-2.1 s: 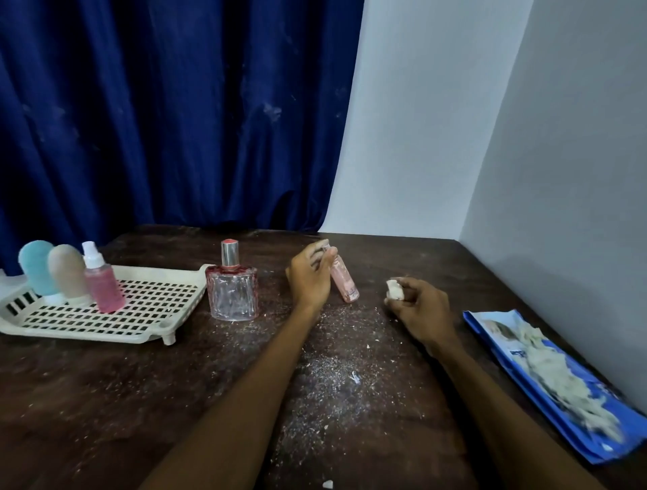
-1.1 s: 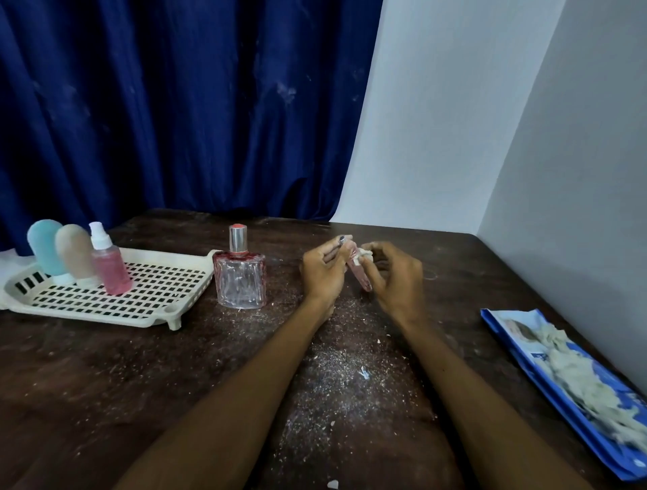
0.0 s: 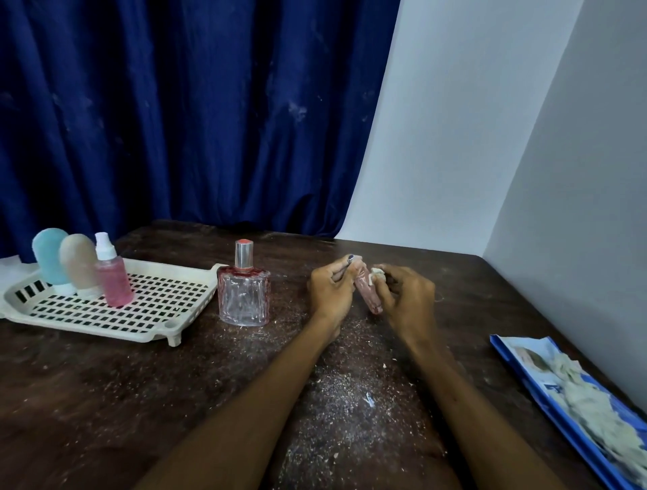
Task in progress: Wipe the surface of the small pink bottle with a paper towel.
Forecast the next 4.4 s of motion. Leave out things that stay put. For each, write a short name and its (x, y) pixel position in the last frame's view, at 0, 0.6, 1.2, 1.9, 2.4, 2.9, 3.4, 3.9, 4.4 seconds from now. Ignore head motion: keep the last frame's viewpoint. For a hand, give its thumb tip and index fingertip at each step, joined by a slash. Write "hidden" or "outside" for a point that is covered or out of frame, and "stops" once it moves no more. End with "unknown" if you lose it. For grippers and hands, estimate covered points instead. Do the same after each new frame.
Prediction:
crumpled white paper towel: (377, 275) (368, 282) (370, 281) (371, 276) (370, 277) (364, 270) (371, 289) (371, 292) (371, 286)
right hand: (379, 274)/(374, 267) (366, 288)/(371, 272) (369, 286)/(366, 274) (369, 281)/(371, 271) (369, 280)/(369, 266) (370, 280)/(364, 265) (374, 292)/(366, 282) (369, 295)/(367, 287) (368, 291)/(366, 274)

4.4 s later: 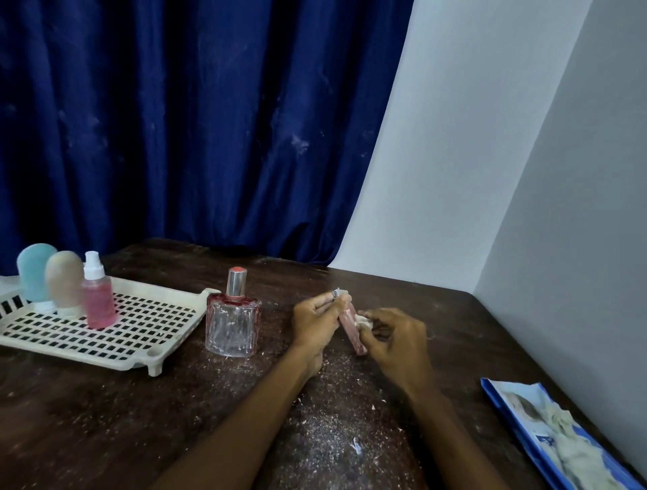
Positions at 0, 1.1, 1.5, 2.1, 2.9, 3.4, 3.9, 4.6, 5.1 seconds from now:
crumpled white paper towel: (363, 322) (355, 315) (356, 312) (365, 326) (367, 327) (348, 322) (353, 316) (367, 333) (360, 323)
right hand: (360, 327)/(358, 309) (356, 324)/(354, 308) (356, 323)/(355, 308) (370, 335)/(364, 337) (369, 332)/(362, 330) (348, 334)/(347, 321) (352, 325)/(352, 314) (363, 336)/(362, 333) (363, 333)/(357, 333)

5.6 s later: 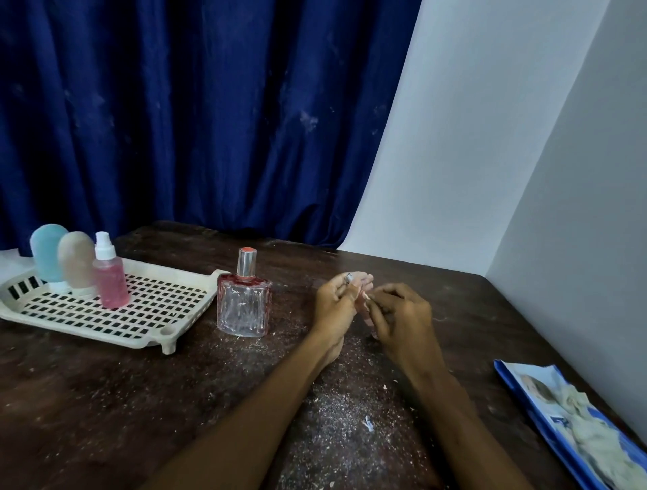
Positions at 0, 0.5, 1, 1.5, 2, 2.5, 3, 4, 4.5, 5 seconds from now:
small slim pink spray bottle with silver top: (363, 307) (363, 305) (365, 308) (361, 308) (366, 308) (366, 307) (363, 307) (377, 314) (374, 312) (363, 315)
crumpled white paper towel: (366, 298) (368, 296) (383, 318) (382, 319) (384, 310) (384, 313) (382, 313) (386, 292) (384, 292) (382, 314)
left hand: (358, 282)/(366, 275) (353, 281)/(366, 272) (354, 280)/(359, 279) (351, 284)/(358, 279) (363, 282)/(366, 272) (358, 283)/(368, 274) (348, 281)/(353, 270) (373, 288)/(381, 274) (367, 285)/(380, 277) (354, 281)/(365, 278)
right hand: (370, 306)/(366, 298) (371, 304)/(367, 298) (384, 316)/(381, 308) (374, 327)/(379, 305) (384, 310)/(379, 295) (387, 307)/(382, 301) (390, 307)/(385, 296) (388, 290)/(391, 281) (384, 290)/(385, 279) (380, 313)/(380, 301)

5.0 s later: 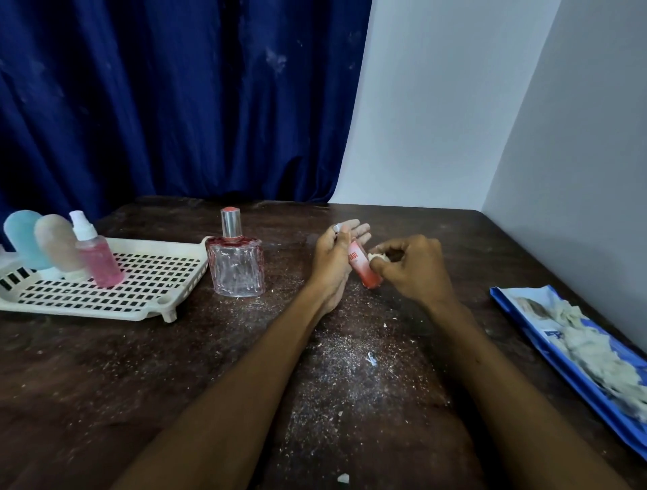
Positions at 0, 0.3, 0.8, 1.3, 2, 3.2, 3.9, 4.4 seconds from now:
small slim pink spray bottle with silver top: (359, 262) (362, 262) (349, 256) (353, 256) (366, 259) (375, 252) stops
crumpled white paper towel: (377, 258) (365, 243) (373, 271) (373, 255) (378, 249) (383, 237) (395, 237) (396, 231)
left hand: (346, 229)/(358, 224) (349, 230)/(363, 228) (337, 226)/(345, 227) (341, 234)/(343, 225) (355, 228)/(353, 212) (375, 247)/(379, 222) (378, 248)/(376, 226) (378, 251)/(372, 225)
right hand: (375, 257)/(374, 245) (367, 246)/(365, 232) (366, 276)/(367, 266) (371, 255)/(373, 241) (381, 246)/(374, 240) (381, 233)/(380, 222) (388, 234)/(391, 223) (397, 228)/(394, 215)

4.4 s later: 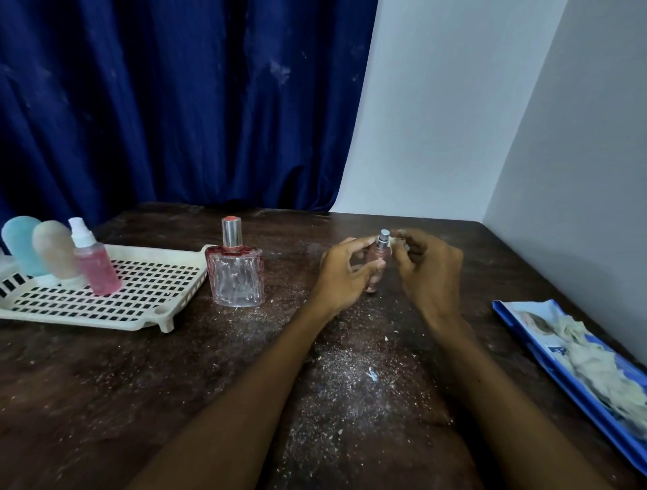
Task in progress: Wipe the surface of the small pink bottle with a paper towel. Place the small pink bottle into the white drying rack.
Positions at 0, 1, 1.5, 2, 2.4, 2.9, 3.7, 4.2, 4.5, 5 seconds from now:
small slim pink spray bottle with silver top: (377, 262) (377, 260) (377, 263) (378, 265) (378, 263) (376, 262) (364, 256) (354, 173) (208, 135) (118, 248)
crumpled white paper towel: (397, 242) (397, 242) (393, 244) (385, 241) (396, 239) (395, 245) (412, 263) (412, 272) (416, 269) (404, 268)
left hand: (379, 263)/(374, 236) (379, 260)/(373, 231) (381, 260)/(379, 236) (384, 255)/(383, 239) (380, 260)/(382, 236) (376, 254)/(368, 231) (369, 246)/(359, 231) (363, 168)/(345, 155) (232, 136)/(211, 124) (145, 239)/(124, 229)
right hand: (399, 239)/(396, 226) (393, 240)/(394, 228) (390, 241)/(390, 228) (382, 246)/(387, 231) (395, 238)/(396, 227) (396, 248)/(392, 232) (412, 263)/(410, 258) (413, 273)/(409, 267) (416, 273)/(411, 267) (401, 270)/(400, 267)

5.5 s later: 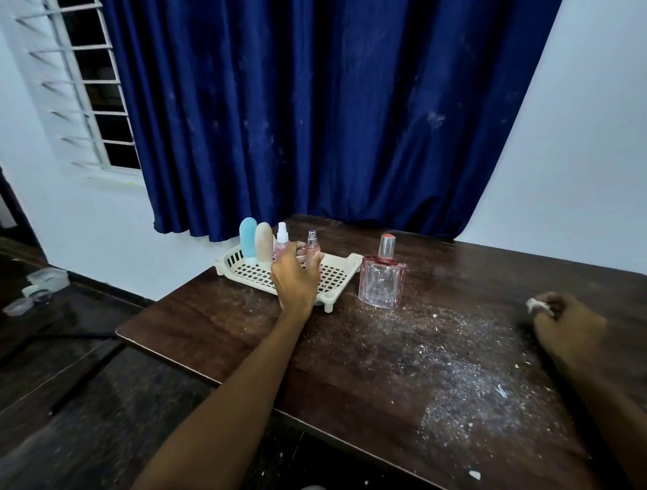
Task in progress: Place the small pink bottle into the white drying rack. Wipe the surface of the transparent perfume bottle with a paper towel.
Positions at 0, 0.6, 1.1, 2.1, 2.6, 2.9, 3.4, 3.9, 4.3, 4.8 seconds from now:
crumpled white paper towel: (539, 306) (539, 307) (539, 306) (537, 307) (538, 303) (540, 304) (545, 299) (530, 283) (500, 263) (502, 263)
transparent glass perfume bottle: (382, 281) (382, 281) (382, 281) (382, 281) (384, 280) (385, 280) (461, 285) (472, 290) (480, 290) (492, 297)
left hand: (323, 251)/(307, 247) (324, 256)/(306, 249) (312, 251)/(297, 249) (342, 236)/(339, 224) (397, 248)/(398, 239) (397, 248)/(398, 235) (441, 247)/(433, 246) (452, 257)/(443, 256) (466, 255)/(455, 251) (480, 260)/(472, 252)
right hand: (535, 305)/(533, 304) (537, 307)/(537, 305) (538, 308)/(536, 306) (536, 306)/(533, 305) (538, 303)/(533, 301) (538, 303)/(535, 301) (545, 298)/(541, 285) (526, 281)/(530, 273) (496, 267)/(498, 250) (503, 268)/(501, 263)

